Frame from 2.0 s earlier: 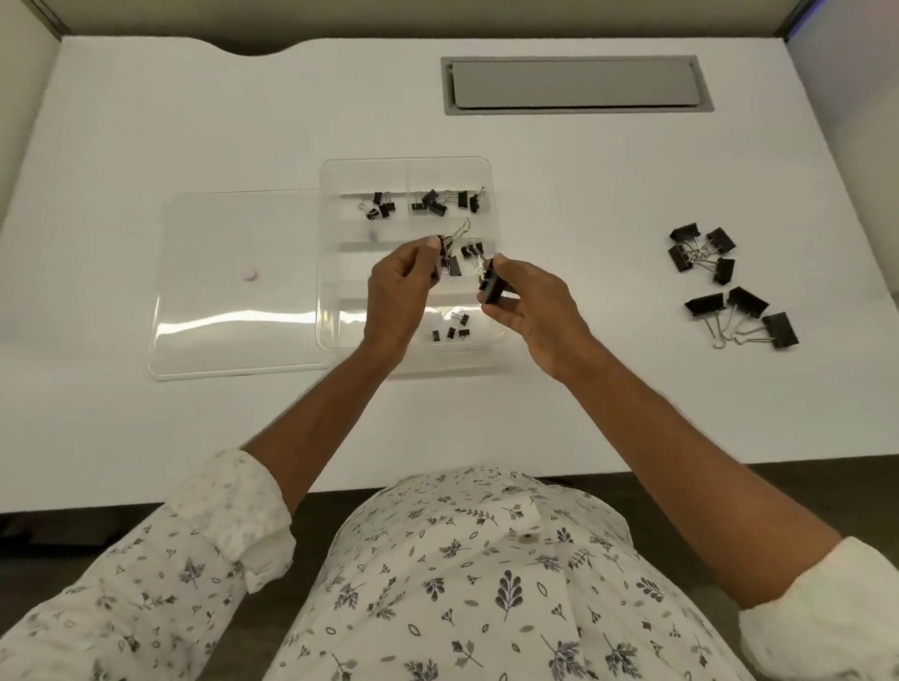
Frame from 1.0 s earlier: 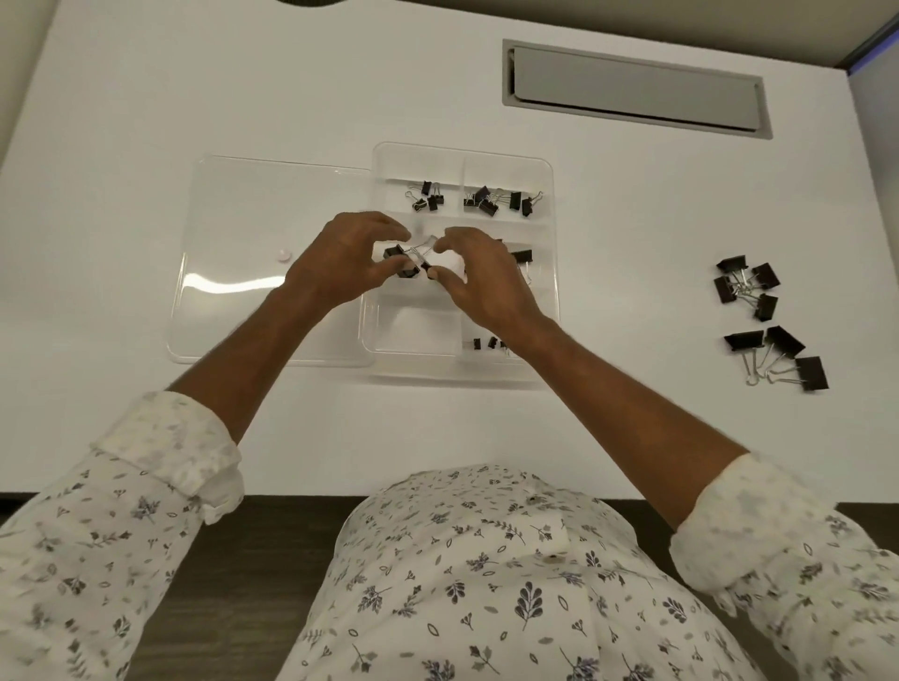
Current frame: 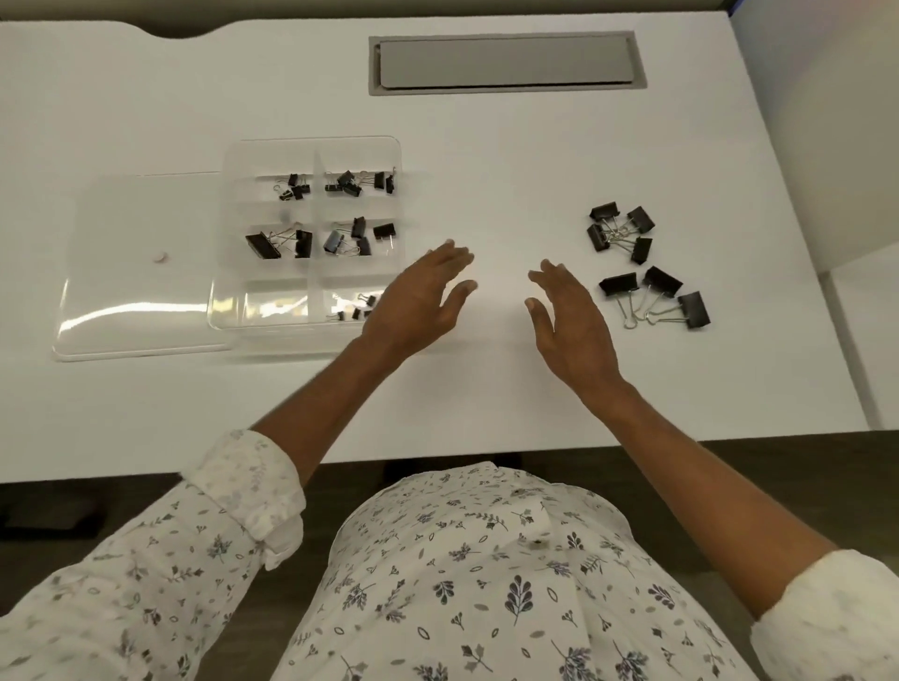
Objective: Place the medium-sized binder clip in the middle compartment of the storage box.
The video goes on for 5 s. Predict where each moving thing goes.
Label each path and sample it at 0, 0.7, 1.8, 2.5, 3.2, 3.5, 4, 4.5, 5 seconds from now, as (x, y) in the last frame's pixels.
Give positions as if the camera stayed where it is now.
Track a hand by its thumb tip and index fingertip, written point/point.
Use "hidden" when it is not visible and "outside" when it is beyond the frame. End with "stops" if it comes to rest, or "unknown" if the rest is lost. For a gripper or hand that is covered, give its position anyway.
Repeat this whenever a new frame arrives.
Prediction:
large black binder clip: (620, 286) hidden (584, 317) (552, 282) (286, 222) (263, 237) (249, 248) hidden hidden
pair of large black binder clips: (676, 298) (676, 298) (663, 304) (623, 293) (406, 253) (341, 234) (293, 234) (295, 248) (296, 247)
left hand: (476, 288)/(472, 263) (618, 313)/(641, 285) (586, 333)/(592, 308) (547, 268)/(556, 273) (310, 224)/(297, 212) (283, 251)/(275, 230) (222, 215)/(243, 197) (261, 241)/(280, 239) (268, 242)/(268, 240)
right hand: (542, 303)/(543, 277) (693, 342)/(690, 307) (672, 324)/(660, 289) (642, 275)/(616, 290) (400, 231)/(394, 248) (321, 216)/(323, 228) (267, 252)/(277, 207) (304, 227)/(289, 234) (319, 235)/(298, 236)

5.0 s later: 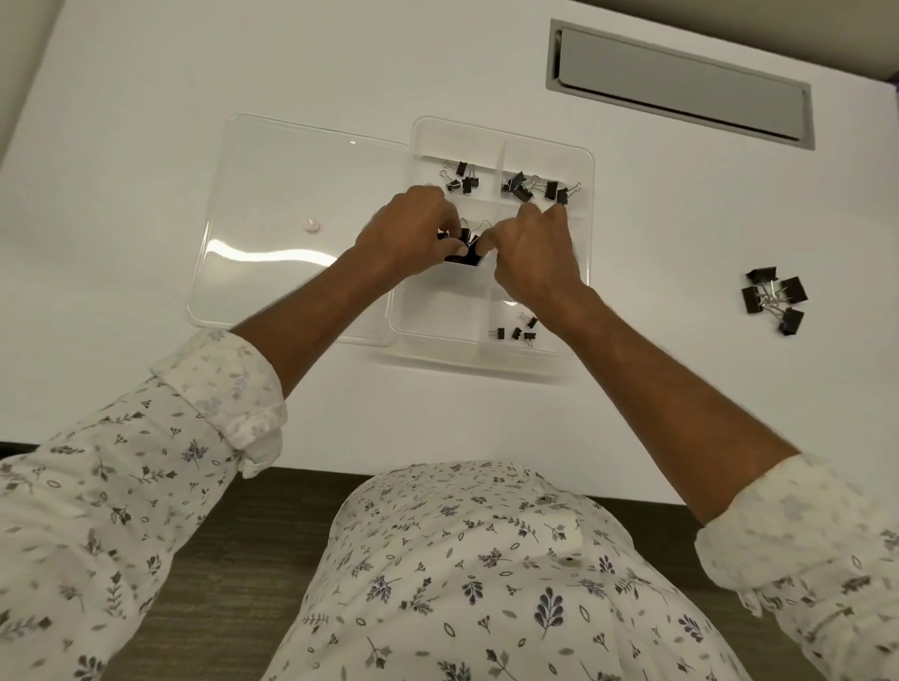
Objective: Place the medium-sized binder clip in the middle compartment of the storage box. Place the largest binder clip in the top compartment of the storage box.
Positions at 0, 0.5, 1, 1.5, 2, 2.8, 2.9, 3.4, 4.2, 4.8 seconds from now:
pair of large black binder clips: (465, 248) (444, 242) stops
medium black binder clip: (751, 299) (751, 299) (751, 299) (751, 299) (750, 306) (736, 312) (735, 317) (719, 334) (716, 319) (464, 287)
medium black binder clip: (791, 322) (791, 322) (791, 322) (791, 322) (799, 349) (795, 329) (796, 336) (802, 355) (761, 330) (551, 299)
medium black binder clip: (794, 289) (794, 289) (794, 289) (794, 289) (794, 289) (798, 309) (802, 314) (796, 329) stops
left hand: (458, 246)/(452, 240) (503, 253)/(503, 224) (666, 315)/(664, 279) (764, 340)/(762, 303) (759, 330)/(758, 308) (740, 327)/(763, 300) (740, 331)/(763, 305) (734, 351)/(743, 327) (736, 323)/(742, 317) (485, 299)/(473, 280)
right hand: (513, 249)/(484, 242) (554, 269)/(554, 242) (716, 321)/(723, 294) (789, 351)/(800, 321) (805, 355)/(814, 337) (809, 343)/(799, 307) (809, 348)/(805, 311) (815, 373)/(818, 323) (808, 329)/(772, 328) (576, 310)/(576, 309)

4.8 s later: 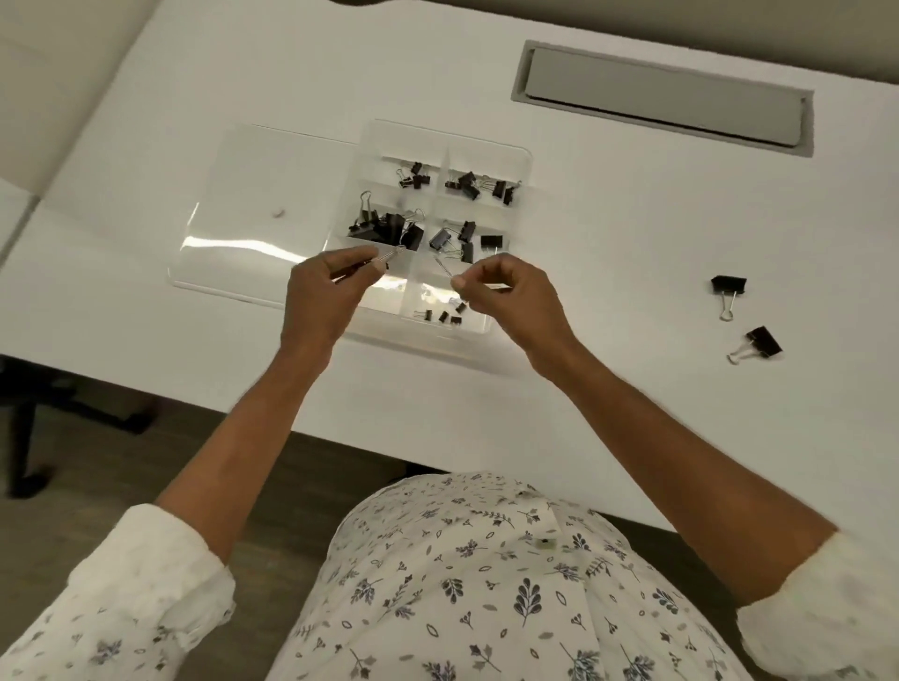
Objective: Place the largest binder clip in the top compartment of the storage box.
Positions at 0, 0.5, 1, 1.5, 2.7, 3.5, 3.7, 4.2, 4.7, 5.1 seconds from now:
medium black binder clip: (379, 263) (349, 282) stops
medium black binder clip: (458, 278) (388, 289) stops
medium black binder clip: (729, 286) (729, 286) (729, 286) (729, 286) (698, 303) (568, 285) (498, 285) (359, 274) (370, 282) (370, 282)
medium black binder clip: (763, 343) (763, 343) (763, 343) (763, 343) (762, 372) (638, 328) (586, 318) (424, 284) (368, 300) (368, 300)
left hand: (377, 266)/(373, 251) (329, 272)/(331, 234) (438, 295)/(446, 261) (637, 323)/(650, 289) (700, 312)/(709, 299) (569, 279)/(590, 281) (494, 279)/(514, 282) (366, 287)/(349, 253) (290, 292)/(289, 263) (249, 296)/(229, 262)
right hand: (452, 279)/(464, 282) (374, 277)/(385, 256) (501, 311)/(510, 285) (707, 357)/(719, 330) (765, 384)/(772, 361) (677, 319)/(641, 326) (618, 307)/(585, 316) (393, 280)/(406, 280) (358, 289)/(365, 266) (290, 300)/(303, 256)

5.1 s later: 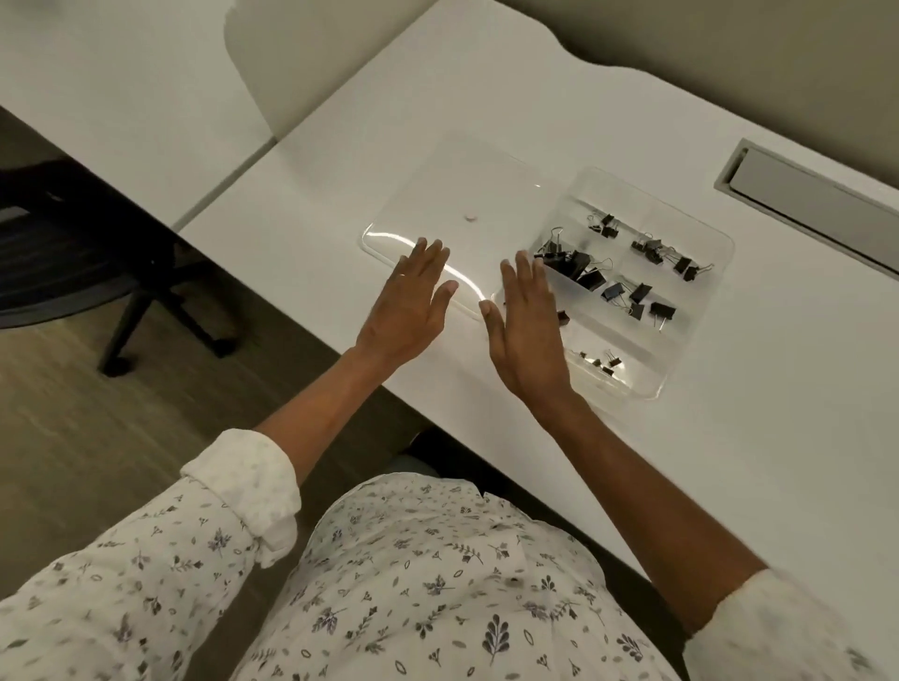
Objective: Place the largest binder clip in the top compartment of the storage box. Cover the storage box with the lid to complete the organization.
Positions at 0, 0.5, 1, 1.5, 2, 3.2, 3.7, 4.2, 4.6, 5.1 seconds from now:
clear plastic lid: (471, 219) (471, 219) (469, 219) (463, 165) (563, 177) (611, 277) (612, 277) (613, 275) (608, 283) (606, 282)
left hand: (449, 285)/(439, 250) (411, 249)/(407, 208) (395, 241)/(409, 210) (402, 121)/(413, 110) (477, 231)/(475, 233) (564, 281)/(559, 229) (584, 299)/(586, 253) (612, 252)/(605, 216) (637, 227)/(628, 178) (637, 229)/(634, 177)
right hand: (489, 302)/(509, 267) (414, 247)/(447, 222) (422, 254)/(468, 238) (388, 202)/(416, 154) (550, 196)/(643, 178) (635, 323)/(690, 314) (602, 320)/(662, 301) (639, 281)/(696, 262) (656, 238)/(716, 217) (651, 240)/(708, 221)

